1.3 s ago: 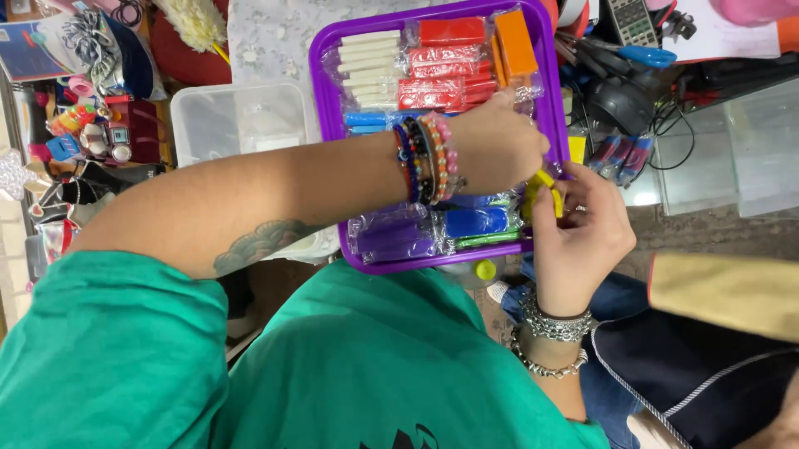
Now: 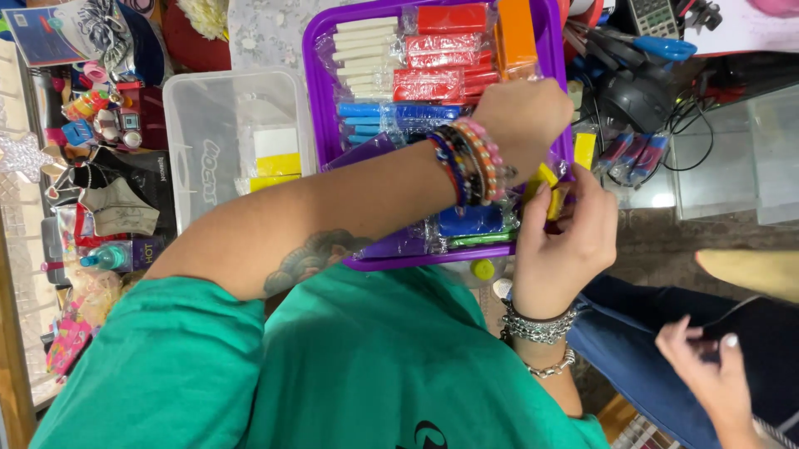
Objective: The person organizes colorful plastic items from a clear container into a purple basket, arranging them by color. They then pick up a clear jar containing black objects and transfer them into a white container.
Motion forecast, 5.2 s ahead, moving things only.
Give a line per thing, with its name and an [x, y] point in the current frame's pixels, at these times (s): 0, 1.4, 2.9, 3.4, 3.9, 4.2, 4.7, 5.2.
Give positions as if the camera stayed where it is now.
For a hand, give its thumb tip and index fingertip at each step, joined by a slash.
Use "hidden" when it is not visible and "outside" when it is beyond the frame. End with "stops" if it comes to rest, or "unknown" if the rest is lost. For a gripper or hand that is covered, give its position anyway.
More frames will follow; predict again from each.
bunch of wrapped yellow plastic pieces: [547, 191] [548, 166] [537, 151] [517, 155] [517, 155] [517, 155] [517, 155] hidden
bunch of wrapped yellow plastic pieces: [277, 166] [277, 166] [277, 166] [302, 170] [324, 174] [320, 180] [245, 140] [587, 143]
left hand: [526, 151]/[540, 134] [534, 158]/[511, 169] [532, 141]/[529, 142] [268, 166]/[262, 157] [311, 187]/[305, 170] [306, 198]/[298, 168] [254, 169]/[251, 152] [587, 156]/[588, 102]
right hand: [554, 187]/[573, 168] [558, 124]/[556, 116] [539, 166]/[552, 146] [559, 152]/[567, 134] unknown

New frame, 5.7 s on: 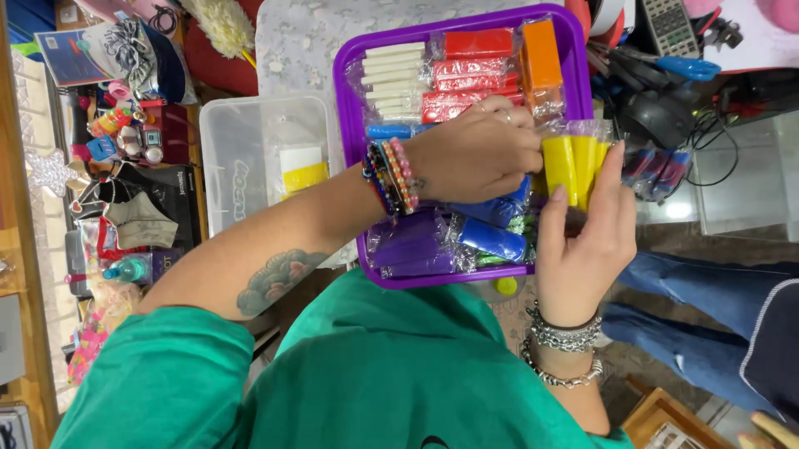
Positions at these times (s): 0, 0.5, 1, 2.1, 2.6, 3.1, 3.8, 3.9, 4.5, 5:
bunch of wrapped yellow plastic pieces: hidden hidden hidden [536, 180] hidden hidden [532, 179] [532, 179] [550, 195] [549, 192]
bunch of wrapped yellow plastic pieces: [577, 165] [574, 168] [577, 165] [580, 166] [575, 162] [573, 164] [566, 167] [567, 170] [600, 180] [556, 179]
left hand: [527, 168]/[510, 183] [530, 176]/[493, 181] [524, 187]/[517, 202] [522, 209]/[502, 189] [526, 208]/[503, 195] [537, 190]/[497, 196] [539, 136]/[524, 130] [535, 152]/[529, 145] [567, 153]/[545, 157] [524, 172]/[510, 160]
right hand: [566, 188]/[622, 147] [556, 188]/[606, 150] [563, 187]/[619, 148] [562, 186]/[617, 149] [562, 186]/[620, 148] [560, 186]/[612, 151] [561, 184]/[584, 151] [568, 184]/[588, 155] [599, 198]/[629, 180] [549, 192]/[568, 174]

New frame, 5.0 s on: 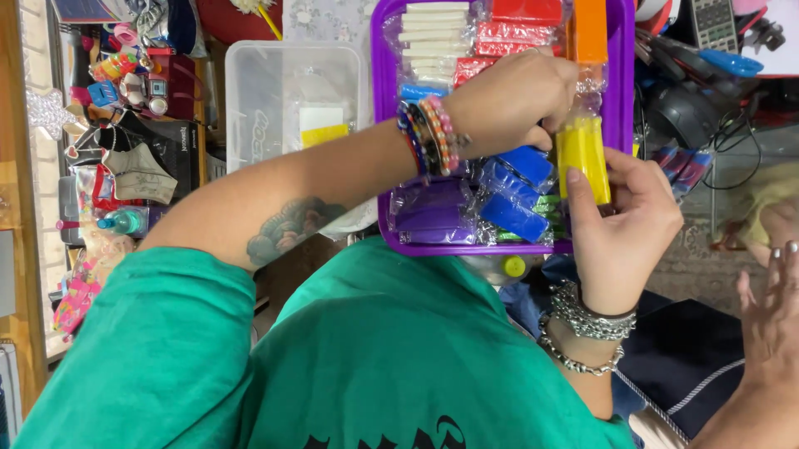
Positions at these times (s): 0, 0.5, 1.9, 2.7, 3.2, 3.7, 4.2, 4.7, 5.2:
bunch of wrapped yellow plastic pieces: [573, 170] [572, 167] [570, 147] [587, 129] [582, 142] stops
bunch of wrapped yellow plastic pieces: [583, 156] [608, 160] [616, 158] [635, 158] [623, 133] [627, 140] [621, 134] [616, 121] [622, 128]
left hand: [548, 148]/[537, 134] [579, 136]/[569, 133] [541, 177]/[541, 168] [577, 172]/[557, 175] [551, 168]/[550, 176] [549, 166]/[544, 180] [537, 181]/[557, 178] [534, 178]/[539, 182] [538, 179]/[533, 180]
right hand: [576, 167]/[597, 152] [618, 158]/[621, 175] [569, 183]/[585, 161] [590, 179]/[599, 157] [559, 188]/[603, 142] [569, 183]/[606, 130] [572, 183]/[599, 127] [559, 191]/[602, 119] [569, 194]/[604, 124]

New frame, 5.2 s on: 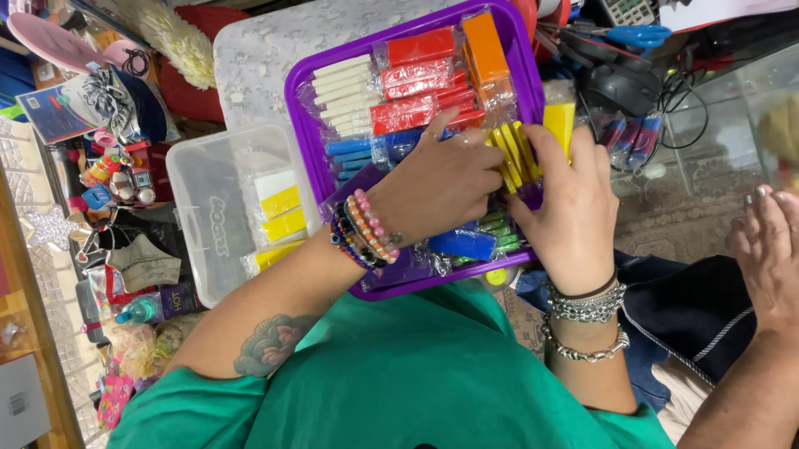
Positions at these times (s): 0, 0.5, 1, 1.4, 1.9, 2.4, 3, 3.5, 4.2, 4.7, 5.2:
bunch of wrapped yellow plastic pieces: [514, 153] [516, 150] [530, 168] [499, 157] stops
bunch of wrapped yellow plastic pieces: [558, 122] [557, 125] [561, 131] [586, 146] [515, 147] [503, 143] [504, 151] stops
small stack of wrapped yellow plastic pieces: [280, 201] [280, 201] [280, 201] [280, 201] [280, 201] [280, 201] [280, 201] [292, 200] [306, 200] [301, 217] [292, 210]
left hand: [487, 194]/[483, 195] [494, 170]/[502, 169] [514, 155]/[517, 144] [527, 117]/[523, 129] [490, 92]/[499, 103] [452, 150]/[452, 157] [351, 156]/[353, 158] [288, 198]/[296, 202] [295, 223]/[281, 197] [283, 235]/[284, 216] [274, 224]/[273, 217]
right hand: [520, 201]/[530, 130] [515, 197]/[529, 131] [518, 194]/[534, 135] [569, 170]/[567, 133] [510, 182]/[516, 162] [511, 175]/[501, 146] [509, 188]/[501, 154] [522, 185]/[504, 128] [798, 269]/[753, 194] outside/[765, 195] [757, 263]/[739, 186]

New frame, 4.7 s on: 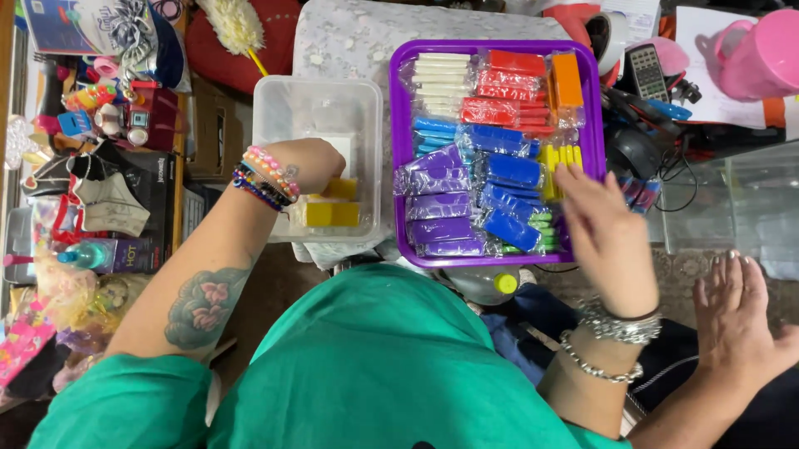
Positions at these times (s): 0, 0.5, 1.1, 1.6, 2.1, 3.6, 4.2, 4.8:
small stack of wrapped yellow plastic pieces: [340, 188] [341, 177] [341, 177] [334, 156] [547, 154] [607, 150] [582, 162] [581, 165]
thick stack of wrapped yellow plastic pieces: [332, 215] [332, 215] [332, 215] [332, 215] [332, 215] [332, 215] [332, 215] [355, 222]
left hand: [322, 199]/[325, 182] [327, 183]/[323, 177] [328, 174]/[324, 175] [323, 164]/[322, 157] [549, 158]/[541, 136] [572, 125]/[578, 108] [561, 110]/[569, 70] [359, 238]/[349, 200]
right hand: [782, 320]/[748, 257] [747, 304]/[737, 242] [671, 275]/[687, 214] [635, 264]/[644, 203] [598, 205]/[597, 156] [644, 195]/[651, 175] [611, 169]/[615, 151] [611, 175]/[613, 163]

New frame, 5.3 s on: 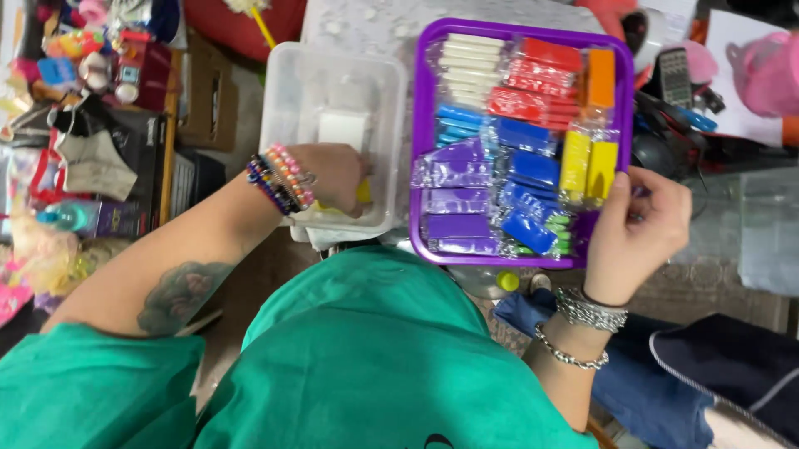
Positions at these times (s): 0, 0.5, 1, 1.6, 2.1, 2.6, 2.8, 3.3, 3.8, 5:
small stack of wrapped yellow plastic pieces: [588, 166] [578, 151] [637, 195] [595, 217] [595, 218] hidden hidden hidden hidden hidden
thick stack of wrapped yellow plastic pieces: [355, 193] [341, 195] [348, 197] [359, 141] [443, 155] [679, 228] [668, 229] [670, 225] [643, 230] [619, 230]
left hand: [361, 215]/[352, 187] [351, 214]/[352, 181] [360, 218]/[327, 200] [369, 178]/[353, 142] [425, 191]/[470, 148] [654, 251]/[665, 228] [645, 243]/[677, 211] [667, 235]/[688, 193] [562, 192]/[575, 148] [604, 214]/[630, 201]
right hand: [623, 179]/[627, 172] [555, 161]/[602, 172] [614, 197]/[646, 190] [607, 215]/[616, 199] [621, 221]/[645, 208] [632, 240]/[654, 234] [630, 243]/[663, 233] [620, 233]/[690, 226] [613, 228]/[670, 210] [584, 241]/[639, 203]

